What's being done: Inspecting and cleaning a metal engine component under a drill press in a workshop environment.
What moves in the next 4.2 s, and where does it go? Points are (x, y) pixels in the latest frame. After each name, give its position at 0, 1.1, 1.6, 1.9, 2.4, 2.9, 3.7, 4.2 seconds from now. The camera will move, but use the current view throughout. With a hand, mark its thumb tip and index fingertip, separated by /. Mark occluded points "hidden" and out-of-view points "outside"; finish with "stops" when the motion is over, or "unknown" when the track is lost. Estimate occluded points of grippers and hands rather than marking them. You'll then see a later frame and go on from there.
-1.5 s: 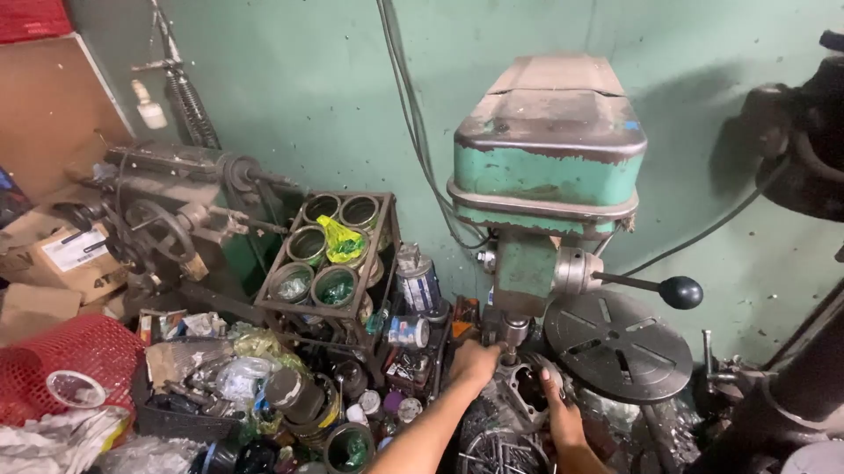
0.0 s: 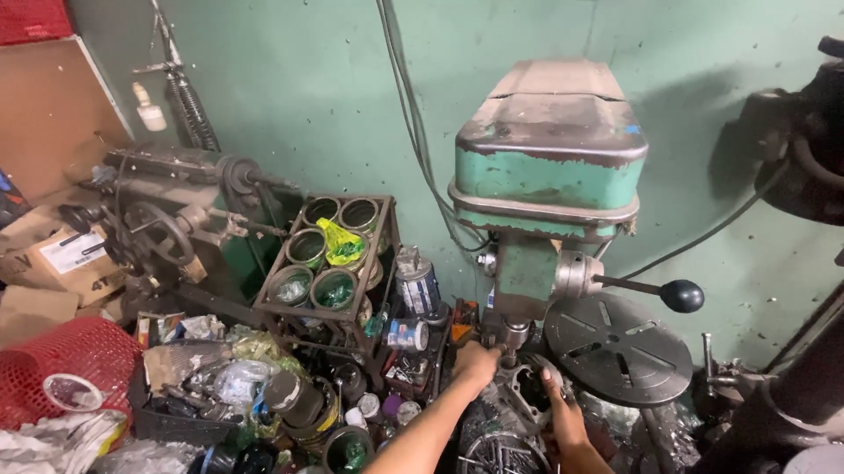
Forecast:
right hand: (546, 367)/(551, 396) (545, 366)/(552, 395) (545, 370)/(554, 402) (545, 368)/(549, 405) (546, 367)/(545, 394) (545, 370)/(555, 405) (546, 364)/(543, 398) (546, 372)/(570, 413)

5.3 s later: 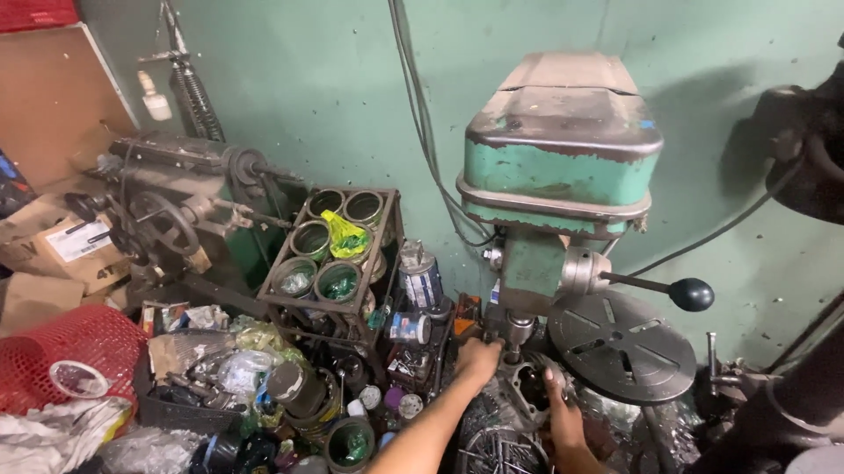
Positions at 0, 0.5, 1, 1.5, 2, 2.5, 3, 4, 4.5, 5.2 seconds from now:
left hand: (500, 342)/(496, 358) (506, 339)/(495, 353) (508, 338)/(495, 355) (509, 341)/(496, 357) (508, 342)/(496, 361) (508, 341)/(492, 352) (501, 348)/(483, 359) outside (658, 405)/(655, 391) (491, 346)/(497, 370)
right hand: (549, 370)/(555, 398) (551, 367)/(560, 395) (551, 365)/(562, 400) (550, 367)/(559, 400) (549, 365)/(557, 397) (550, 368)/(556, 399) (548, 375)/(544, 381) (566, 377)/(558, 389) (552, 376)/(548, 390) (551, 366)/(548, 400)

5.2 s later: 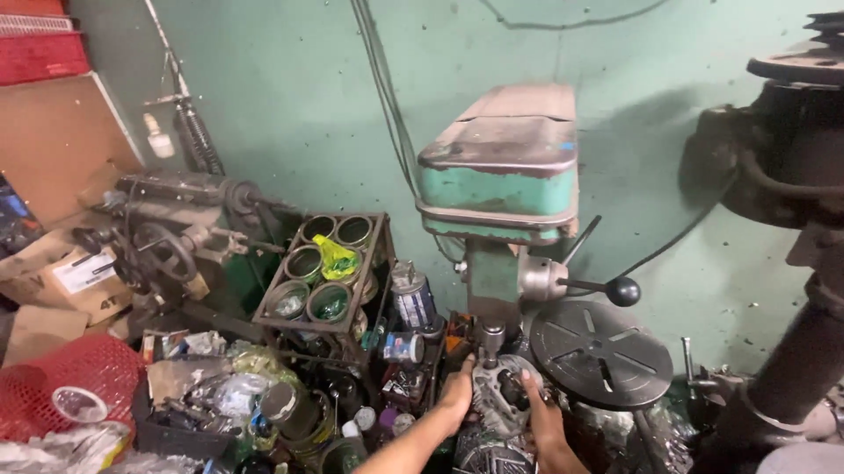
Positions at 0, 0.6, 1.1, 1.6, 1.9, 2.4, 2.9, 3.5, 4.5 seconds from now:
left hand: (471, 355)/(480, 380) (484, 349)/(476, 364) (489, 348)/(474, 374) (486, 348)/(476, 373) (487, 351)/(474, 377) (488, 349)/(483, 376) (487, 350)/(485, 377) (488, 348)/(483, 377) (480, 350)/(479, 373)

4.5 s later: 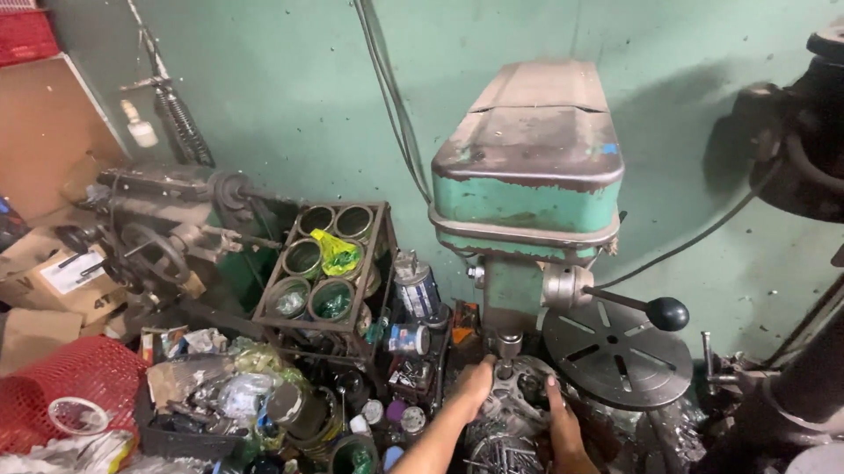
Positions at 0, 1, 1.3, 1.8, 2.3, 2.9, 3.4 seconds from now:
right hand: (551, 374)/(555, 403) (550, 369)/(556, 403) (550, 372)/(548, 399) (550, 368)/(554, 401) (549, 373)/(547, 406) (550, 375)/(548, 410) (541, 399)/(554, 378)

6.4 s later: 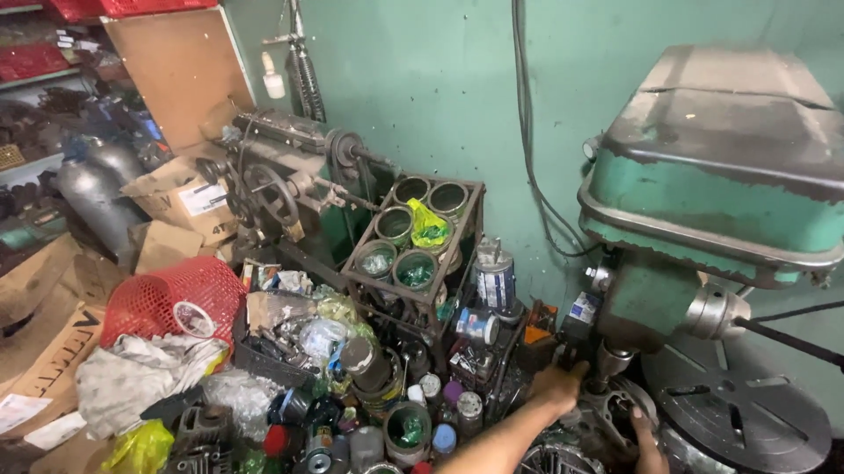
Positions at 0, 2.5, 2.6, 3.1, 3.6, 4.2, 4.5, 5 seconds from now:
left hand: (587, 361)/(578, 396) (587, 363)/(578, 389) (584, 364)/(571, 373) (587, 361)/(576, 373) (588, 363)/(576, 382) stops

